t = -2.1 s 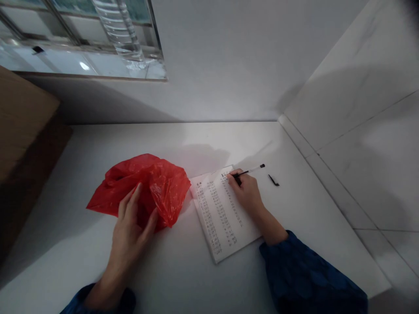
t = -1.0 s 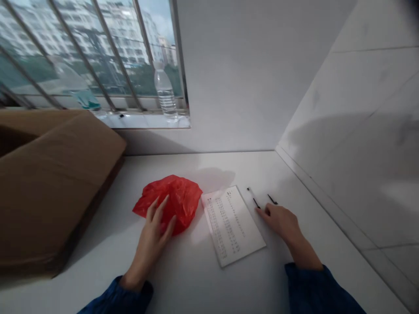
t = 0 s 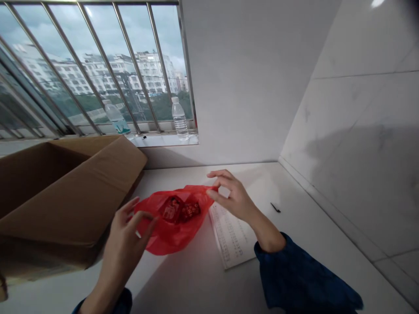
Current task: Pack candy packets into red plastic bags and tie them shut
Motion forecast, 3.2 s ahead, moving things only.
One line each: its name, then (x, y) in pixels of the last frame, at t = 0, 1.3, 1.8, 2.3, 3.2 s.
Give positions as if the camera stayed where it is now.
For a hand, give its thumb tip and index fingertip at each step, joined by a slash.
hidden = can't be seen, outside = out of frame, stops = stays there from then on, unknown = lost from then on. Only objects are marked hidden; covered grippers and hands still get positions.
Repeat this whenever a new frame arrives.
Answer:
red plastic bag with candy packets: (175, 218) (206, 233) (212, 223) (204, 232) (194, 234)
left hand: (158, 218)/(153, 220) (219, 206)/(228, 177) (208, 213)/(206, 193) (197, 206)/(200, 202) (173, 203)/(169, 198)
right hand: (209, 192)/(214, 196) (195, 226)/(191, 208) (215, 190)/(207, 192) (201, 216)/(199, 217) (228, 247)/(230, 253)

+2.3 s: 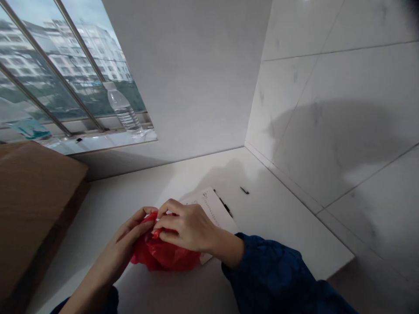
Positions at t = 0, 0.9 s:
red plastic bag with candy packets: (165, 248) (154, 254)
left hand: (154, 219)/(159, 212) (121, 225)/(117, 218)
right hand: (157, 232)/(156, 233) (195, 255)/(197, 261)

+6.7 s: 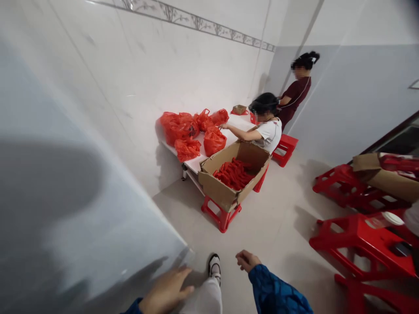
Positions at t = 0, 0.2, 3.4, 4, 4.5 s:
bunch of red plastic bags: hidden hidden (227, 165) (225, 164) outside
bunch of red plastic bags: hidden hidden (238, 155) (246, 145) hidden
left hand: (193, 288)/(196, 270) (218, 224)/(219, 218) (222, 163)/(220, 165) (219, 161)/(213, 164) outside
right hand: (234, 255)/(235, 259) (239, 200)/(239, 203) (236, 153)/(236, 153) (246, 141)/(244, 142) unknown

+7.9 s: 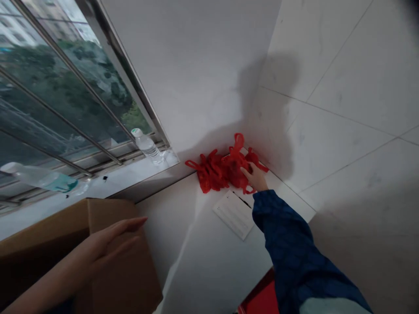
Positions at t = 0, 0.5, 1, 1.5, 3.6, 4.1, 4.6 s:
bunch of red plastic bags: (241, 166) (248, 175) (248, 175) hidden hidden hidden hidden
right hand: (243, 168)/(245, 165) outside unknown

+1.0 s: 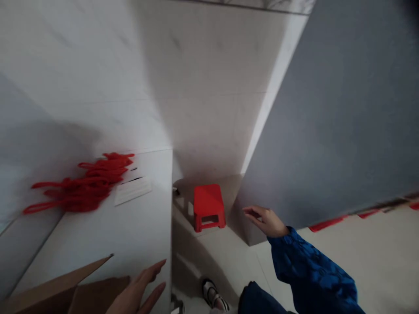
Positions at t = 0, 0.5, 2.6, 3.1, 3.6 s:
large bundle of red plastic bags: hidden hidden (366, 179) (388, 165) outside
left hand: (161, 286)/(167, 266) (350, 264)/(329, 248) (366, 180)/(352, 179) (379, 164)/(371, 165) outside
right hand: (247, 215)/(242, 212) outside (369, 180)/(368, 174) unknown

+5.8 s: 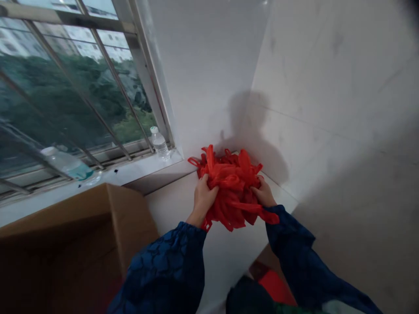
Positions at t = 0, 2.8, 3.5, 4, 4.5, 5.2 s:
large bundle of red plastic bags: (232, 188) (233, 168) stops
single red plastic bag: hidden hidden hidden (217, 159) (220, 221) (225, 231)
left hand: (215, 188)/(214, 183) (226, 230)/(220, 223) (224, 209)/(223, 206) (224, 211)/(226, 211) (195, 222)/(193, 215) (225, 226)/(226, 227)
right hand: (250, 188)/(250, 177) (287, 223)/(290, 229) (228, 168)/(225, 168) (218, 160)/(217, 159) (227, 207)/(218, 204) (231, 221)/(229, 219)

